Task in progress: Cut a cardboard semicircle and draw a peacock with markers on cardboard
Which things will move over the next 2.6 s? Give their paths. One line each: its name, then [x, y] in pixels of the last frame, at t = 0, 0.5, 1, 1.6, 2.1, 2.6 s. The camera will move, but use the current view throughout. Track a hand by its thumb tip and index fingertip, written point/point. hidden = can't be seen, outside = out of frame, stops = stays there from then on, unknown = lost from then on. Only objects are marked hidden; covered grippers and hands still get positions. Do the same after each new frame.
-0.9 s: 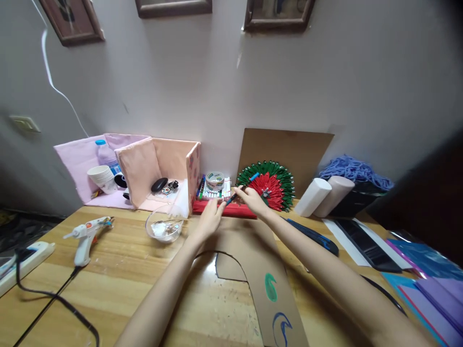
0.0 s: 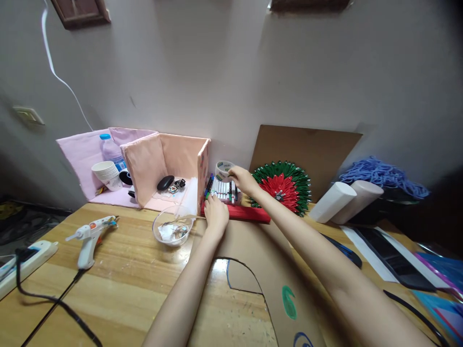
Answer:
roll of clear tape: [225, 171] [237, 153] [237, 158] [238, 163] [242, 170] [236, 170]
left hand: [220, 204]/[217, 198] [221, 206]/[216, 196] [228, 205]/[229, 194] [223, 187]/[223, 187] unknown
right hand: [231, 177]/[227, 177] [244, 163]/[243, 161] [244, 166]/[242, 164] [244, 170]/[242, 169] [246, 176]/[243, 175] [239, 176]/[236, 175]

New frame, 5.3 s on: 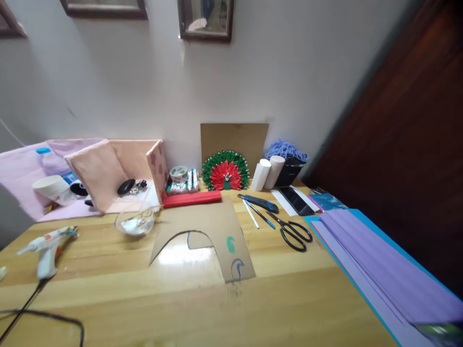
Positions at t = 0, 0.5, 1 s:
white marker with green tip: hidden [264, 252] [275, 243]

